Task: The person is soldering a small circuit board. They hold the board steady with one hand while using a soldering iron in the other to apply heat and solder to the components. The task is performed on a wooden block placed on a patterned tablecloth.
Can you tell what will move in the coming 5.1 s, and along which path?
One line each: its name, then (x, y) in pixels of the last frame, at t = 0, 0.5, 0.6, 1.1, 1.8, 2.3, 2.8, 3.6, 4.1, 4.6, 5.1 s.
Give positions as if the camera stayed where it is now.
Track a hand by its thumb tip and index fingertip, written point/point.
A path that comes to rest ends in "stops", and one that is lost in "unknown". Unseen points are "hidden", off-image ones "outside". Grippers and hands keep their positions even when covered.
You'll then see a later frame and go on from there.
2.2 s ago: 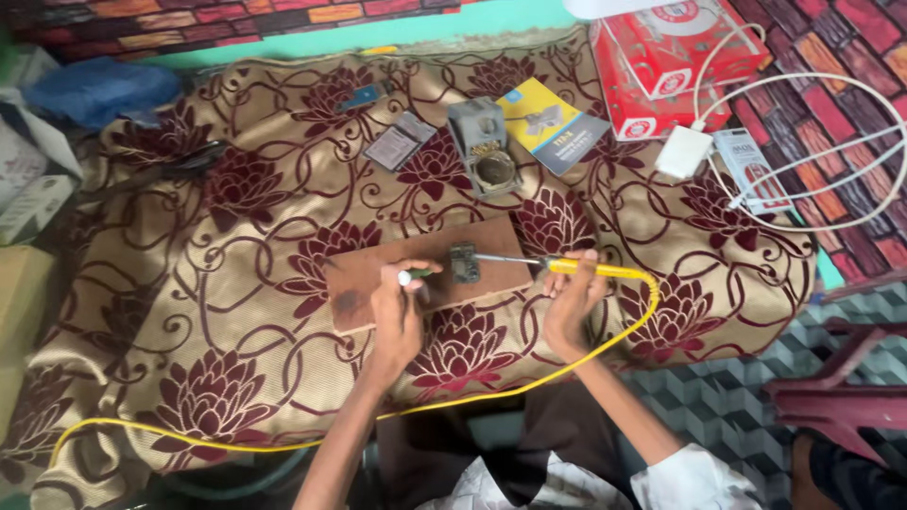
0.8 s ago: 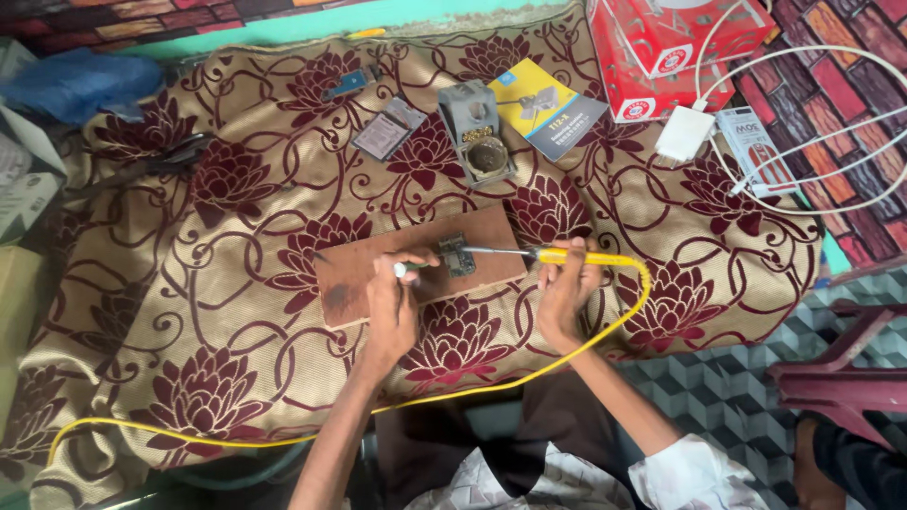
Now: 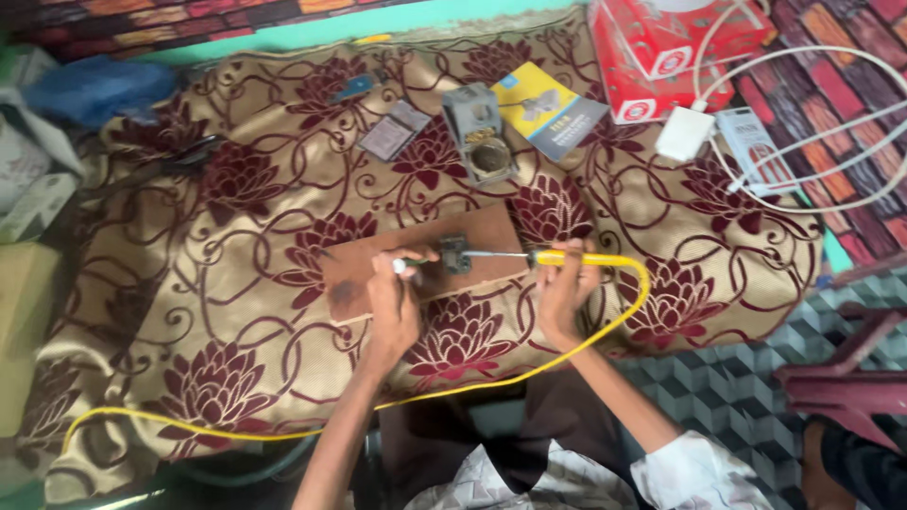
yellow soldering iron: (548, 258) (547, 249) (544, 250) (543, 255) (537, 253) (536, 255) (537, 255) (531, 260) (527, 259) (538, 254) (532, 261)
green screwdriver with white cap: (408, 264) (402, 261) (400, 260) (405, 261) (399, 259) (397, 260) (396, 261) (396, 262) (396, 264) (392, 262) (372, 265)
small circuit board: (455, 255) (449, 249) (448, 250) (451, 250) (444, 249) (443, 250) (441, 252) stops
left hand: (400, 272)/(415, 258) (397, 257)/(411, 253) (398, 258)/(410, 254) (399, 261)/(412, 255) (394, 257)/(409, 253) (393, 258)/(406, 255) (391, 258)/(407, 252) (392, 263)/(407, 254) (393, 263)/(412, 257) (389, 259)/(405, 251) (372, 262)/(387, 253)
right hand: (575, 236)/(560, 243) (575, 226)/(554, 240) (570, 228)/(554, 242) (567, 235)/(553, 246) (561, 236)/(546, 250) (559, 237)/(544, 251) (558, 239)/(543, 252) (552, 243)/(538, 258) (554, 244)/(550, 241) (567, 238)/(547, 249) (550, 246)/(542, 262)

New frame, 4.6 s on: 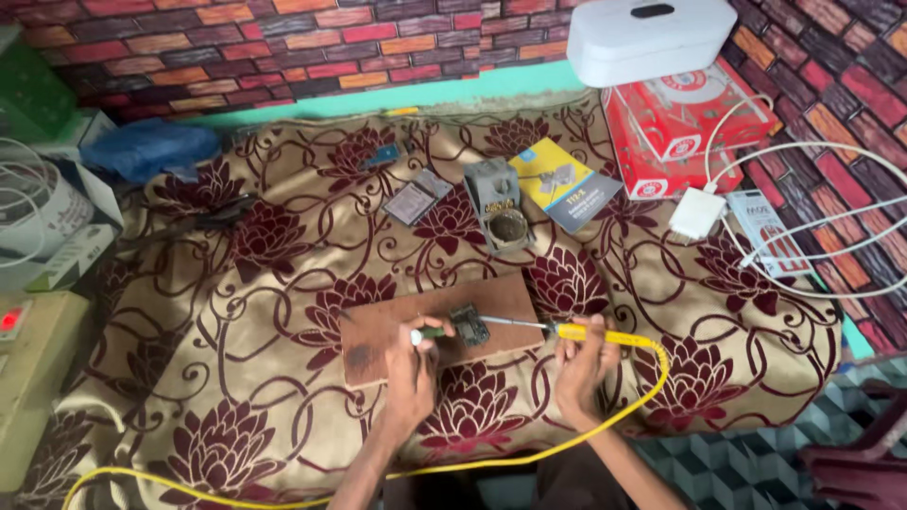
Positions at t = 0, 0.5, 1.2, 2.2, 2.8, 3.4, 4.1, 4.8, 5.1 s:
green screwdriver with white cap: (425, 334) (407, 337) (422, 342) (422, 342) (422, 342) (422, 344) (429, 343) stops

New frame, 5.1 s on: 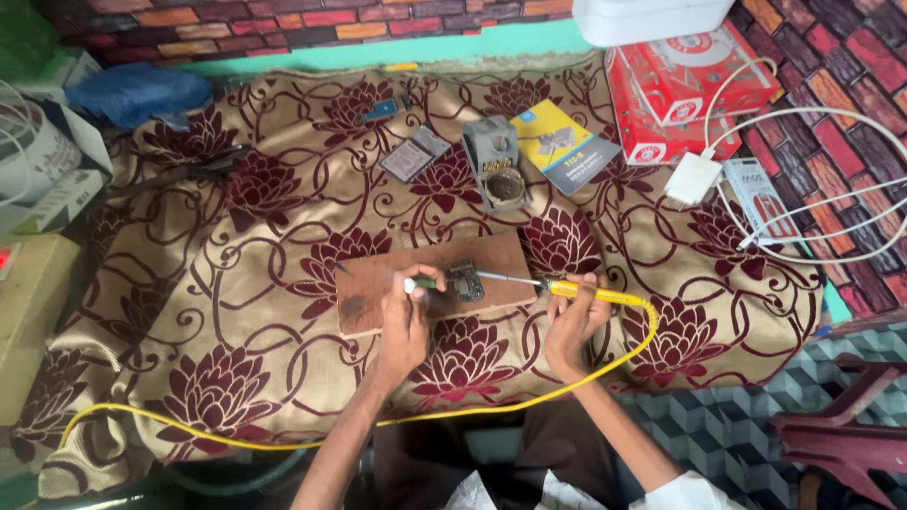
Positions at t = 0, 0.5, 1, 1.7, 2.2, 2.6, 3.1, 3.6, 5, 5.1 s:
yellow soldering iron: (560, 288) (555, 293) (538, 281) (536, 267) (573, 195) (553, 193) (556, 193) (581, 242) (549, 282) (549, 281)
green screwdriver with white cap: (419, 283) (419, 285) (417, 284) (419, 280) (421, 281) (423, 279) (423, 277) (425, 276) (437, 297) (451, 300)
left hand: (414, 283)/(432, 277) (415, 287)/(430, 279) (409, 290)/(429, 281) (413, 285)/(431, 274) (415, 280)/(434, 277) (420, 278)/(435, 270) (422, 276)/(437, 270) (419, 276)/(438, 272) (427, 300)/(444, 290) (440, 301)/(458, 291)
right hand: (591, 274)/(570, 281) (578, 277)/(567, 287) (551, 262)/(549, 284) (543, 259)/(546, 274) (586, 199)/(581, 194) (557, 193)/(556, 192) (567, 190)/(559, 189) (605, 235)/(586, 242) (566, 268)/(559, 277) (564, 268)/(559, 279)

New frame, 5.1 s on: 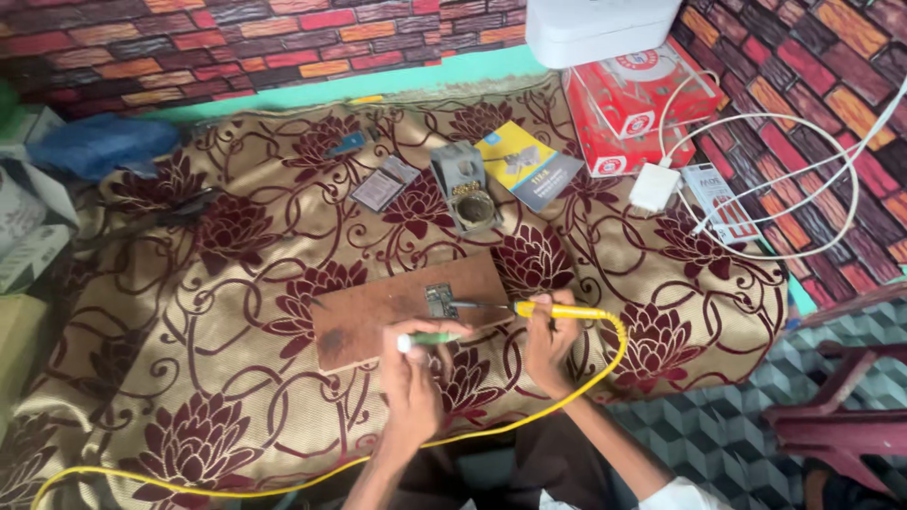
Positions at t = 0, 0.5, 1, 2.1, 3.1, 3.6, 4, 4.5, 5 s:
yellow soldering iron: (526, 307) (526, 307) (525, 308) (529, 311) (529, 313) (545, 228) (520, 223) (538, 300) (535, 302)
green screwdriver with white cap: (424, 340) (388, 305) (384, 307) (392, 318) (396, 319) (396, 316) stops
left hand: (411, 343)/(431, 330) (378, 305)/(396, 300) (377, 307)/(393, 299) (385, 316)/(401, 310) (392, 319)/(408, 304) (393, 316)/(408, 304) (395, 315)/(409, 303) (391, 312)/(406, 300) (395, 312)/(408, 295)
right hand: (540, 294)/(535, 305) (541, 292)/(537, 306) (541, 291)/(536, 305) (552, 295)/(543, 307) (549, 296)/(540, 305) (560, 220)/(553, 217) (525, 216)/(524, 215) (559, 282)/(545, 291) (562, 284)/(547, 293)

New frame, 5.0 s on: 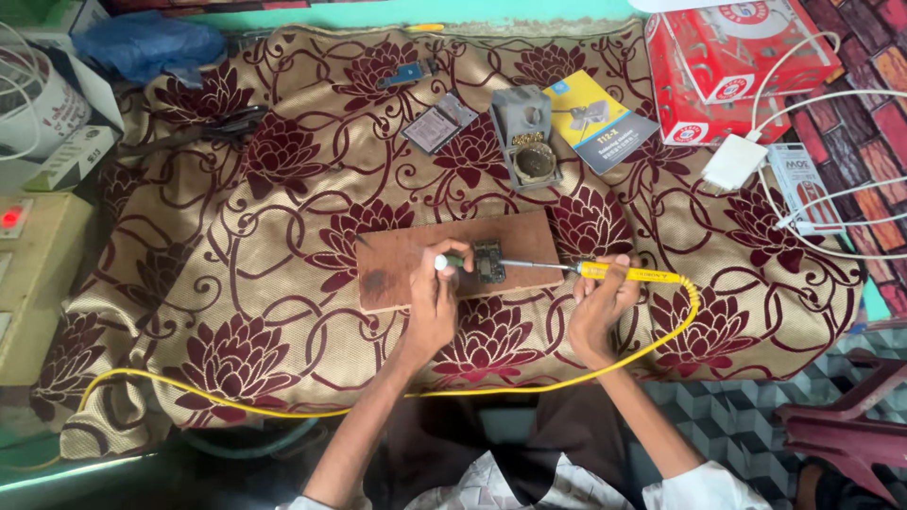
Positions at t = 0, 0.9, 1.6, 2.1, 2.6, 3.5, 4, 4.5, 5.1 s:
yellow soldering iron: (590, 269) (567, 263) (546, 229) (550, 220) (548, 232) (561, 241) (612, 202) (581, 189) (618, 241)
right hand: (624, 254)/(603, 261) (587, 242)/(583, 260) (537, 215)/(551, 234) (541, 208)/(552, 221) (537, 233)/(543, 232) (536, 240)/(563, 232) (622, 199)/(619, 191) (579, 193)/(585, 180) (641, 243)/(621, 237)

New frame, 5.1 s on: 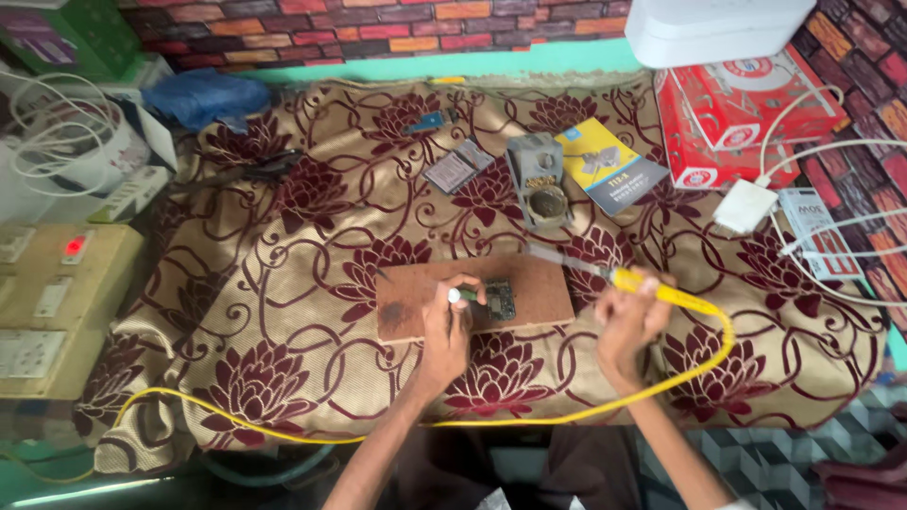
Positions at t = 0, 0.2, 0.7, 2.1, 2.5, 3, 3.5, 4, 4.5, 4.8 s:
yellow soldering iron: (625, 280) (621, 300) (622, 306) (592, 319) (591, 317) (578, 303) (551, 290) (547, 282) (545, 281) (564, 305)
right hand: (648, 283)/(628, 277) (650, 294)/(629, 296) (651, 296)/(630, 301) (611, 312)/(600, 311) (610, 314)/(599, 315) (589, 285)/(585, 300) (537, 291)/(544, 298) (524, 287)/(537, 281) (525, 280)/(540, 287) (562, 298)/(569, 302)

